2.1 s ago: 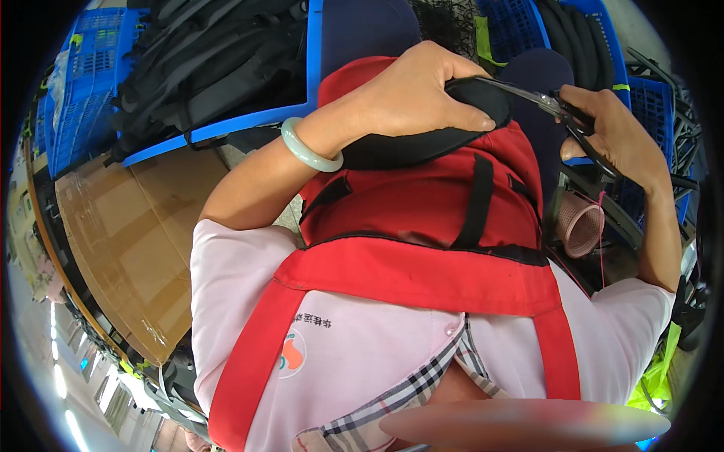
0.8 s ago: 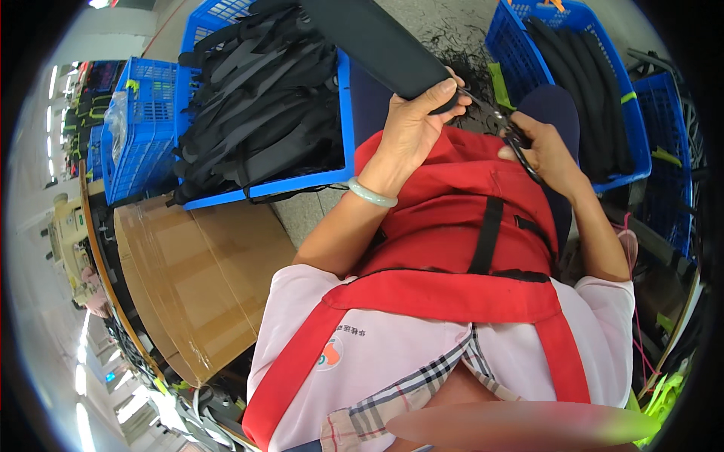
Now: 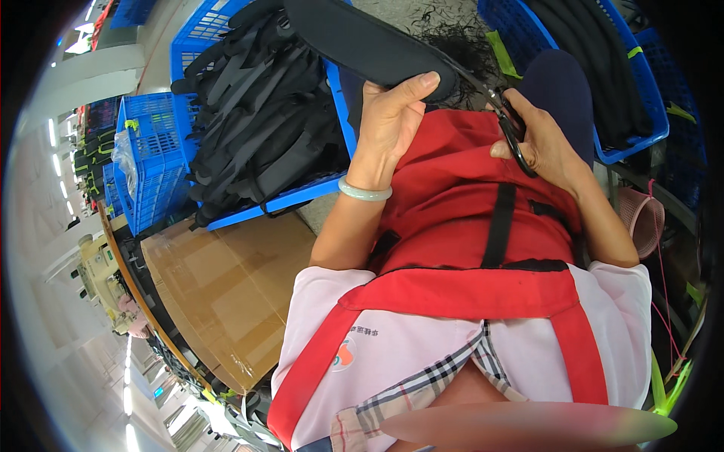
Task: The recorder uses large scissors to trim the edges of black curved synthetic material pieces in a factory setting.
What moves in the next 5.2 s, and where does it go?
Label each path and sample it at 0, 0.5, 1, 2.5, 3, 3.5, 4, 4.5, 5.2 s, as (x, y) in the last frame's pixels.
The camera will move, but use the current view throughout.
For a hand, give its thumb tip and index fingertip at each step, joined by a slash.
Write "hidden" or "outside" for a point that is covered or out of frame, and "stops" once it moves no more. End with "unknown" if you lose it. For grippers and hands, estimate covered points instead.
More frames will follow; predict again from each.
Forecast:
large black-handled scissors: (497, 104) (484, 108) (479, 111) (473, 121) (470, 123) (474, 124) (467, 127) (467, 124) (466, 121)
black curved padded piece: (345, 34) (343, 40) (335, 47) (337, 63) (348, 67) (354, 69) (350, 73) (359, 72) (359, 75)
left hand: (430, 79)/(418, 59) (427, 90)/(413, 74) (423, 93)/(408, 77) (413, 103)/(401, 87) (422, 111)/(413, 96) (413, 109)/(404, 92) (413, 109)/(403, 90) (394, 98)/(394, 81) (408, 108)/(402, 92)
right hand: (486, 155)/(505, 112) (477, 166)/(497, 122) (475, 174)/(495, 122) (469, 165)/(491, 138) (470, 187)/(487, 133) (472, 173)/(492, 137) (466, 175)/(490, 143) (464, 169)/(487, 138) (461, 157)/(483, 135)

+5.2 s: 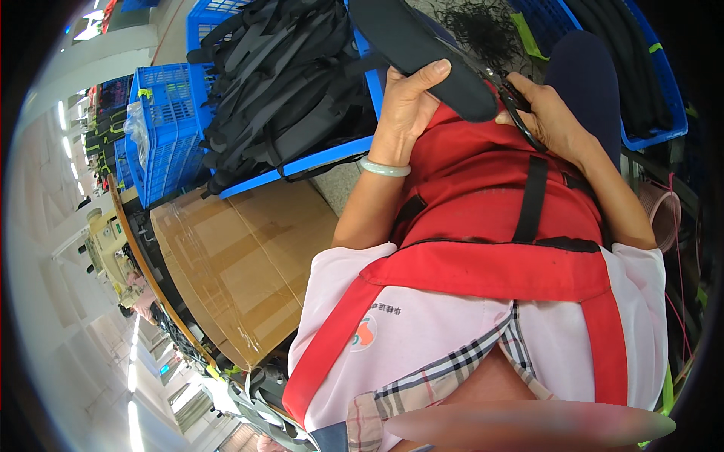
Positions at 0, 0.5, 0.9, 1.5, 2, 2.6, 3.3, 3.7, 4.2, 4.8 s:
large black-handled scissors: (499, 84) (489, 74) (485, 74) (489, 78) (487, 75) (491, 80) (482, 77) (480, 72) stops
black curved padded piece: (391, 27) (389, 22) (387, 25) (390, 33) (381, 32) (381, 33) (382, 37) (387, 44) (392, 38) (400, 37)
left hand: (442, 62)/(435, 46) (439, 52)/(428, 38) (441, 60)/(431, 44) (430, 57)/(419, 40) (426, 58)/(414, 37) (435, 66)/(423, 45) (438, 64)/(422, 46) (411, 57)/(406, 39) (430, 60)/(417, 40) (424, 49)/(415, 32)
right hand: (494, 118)/(515, 101) (495, 109)/(506, 81) (498, 109)/(501, 81) (501, 123)/(505, 79) (498, 118)/(505, 85) (503, 116)/(500, 79) (499, 118)/(497, 82) (496, 106)/(498, 87) (488, 105)/(490, 70) (487, 95)/(492, 76)

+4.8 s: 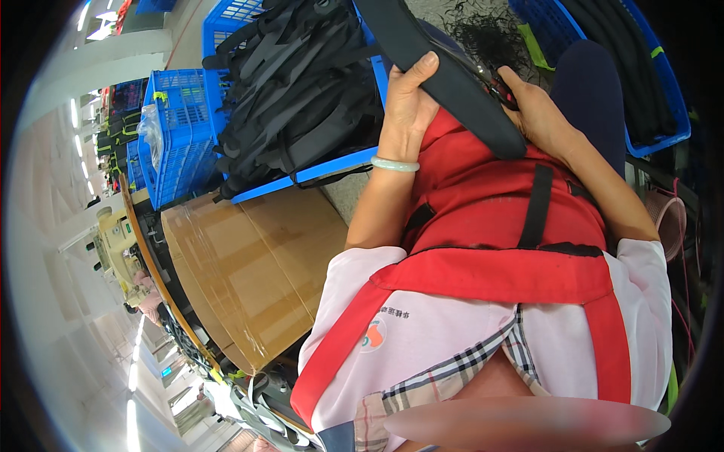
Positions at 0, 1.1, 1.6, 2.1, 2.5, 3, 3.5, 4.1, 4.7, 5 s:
large black-handled scissors: (486, 77) (474, 111) (501, 69) (477, 74) (473, 73) (473, 71) (533, 27) (638, 89) (576, 11) (549, 13)
black curved padded piece: (412, 47) (417, 77) (418, 83) (406, 64) (414, 68) (420, 65) (471, 64) (604, 32) hidden hidden
left hand: (435, 59)/(427, 43) (397, 92)/(398, 102) (401, 67)/(402, 53) (419, 68)/(410, 50) (432, 69)/(418, 54) (436, 67)/(423, 52) (488, 31)/(491, 31) (511, 55)/(513, 47) (338, 103)/(338, 97) (300, 97)/(310, 96)
right hand: (495, 104)/(500, 85) (488, 137)/(486, 119) (493, 105)/(497, 89) (495, 118)/(491, 78) (489, 104)/(486, 81) (484, 101)/(485, 85) (509, 22)/(522, 26) (628, 75)/(633, 82) (573, 21)/(580, 22) (553, 28)/(557, 20)

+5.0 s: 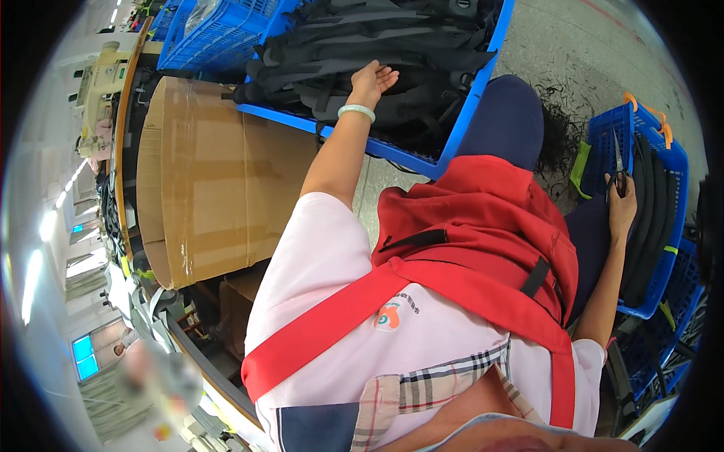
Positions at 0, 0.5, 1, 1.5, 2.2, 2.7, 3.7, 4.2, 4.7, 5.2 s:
large black-handled scissors: (620, 169) (571, 156) (582, 180) (585, 184) (578, 185) (552, 206) (546, 189) (551, 185) (541, 187) (545, 183)
black curved padded piece: (379, 59) (496, 113) (537, 138) (533, 128) (519, 125) (515, 118) (514, 111) (516, 119) (510, 114) (516, 115)
left hand: (379, 60)/(388, 66) (497, 152)/(493, 173) (536, 140)/(539, 126) (529, 141)/(532, 126) (531, 169)/(535, 154) (528, 173)/(535, 155) (529, 168)/(535, 151) (532, 169)/(535, 152) (528, 172)/(532, 155) (528, 160)/(531, 147)
right hand: (613, 181)/(620, 178) (554, 169)/(551, 164) (557, 188)/(550, 190) (556, 200)/(556, 199) (555, 200)/(562, 196) (527, 245)/(555, 222) (536, 217)/(553, 196) (540, 215)/(552, 198) (530, 220)/(544, 199) (535, 211)/(547, 191)

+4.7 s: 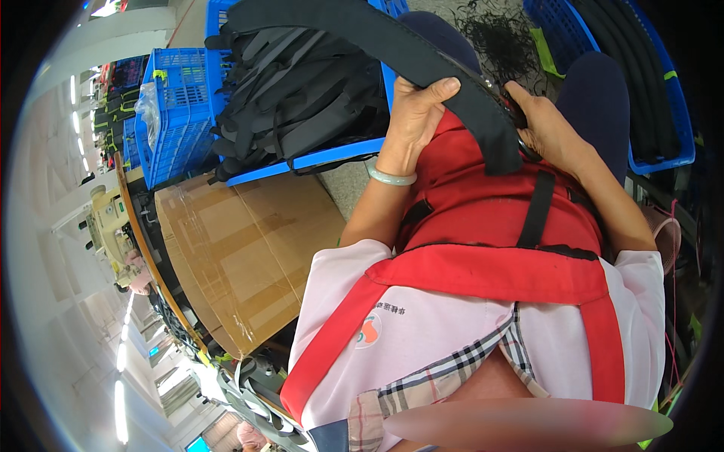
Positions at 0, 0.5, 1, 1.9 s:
large black-handled scissors: (491, 88) (492, 82) (532, 57) (472, 53)
black curved padded piece: (396, 47) (404, 43) (405, 31) (372, 16)
left hand: (455, 82)/(447, 65) (449, 72)/(440, 59) (473, 85)/(468, 72) (414, 28)/(403, 16)
right hand: (504, 127)/(503, 97) (503, 115)/(500, 88) (515, 93)/(517, 83) (468, 101)/(483, 55)

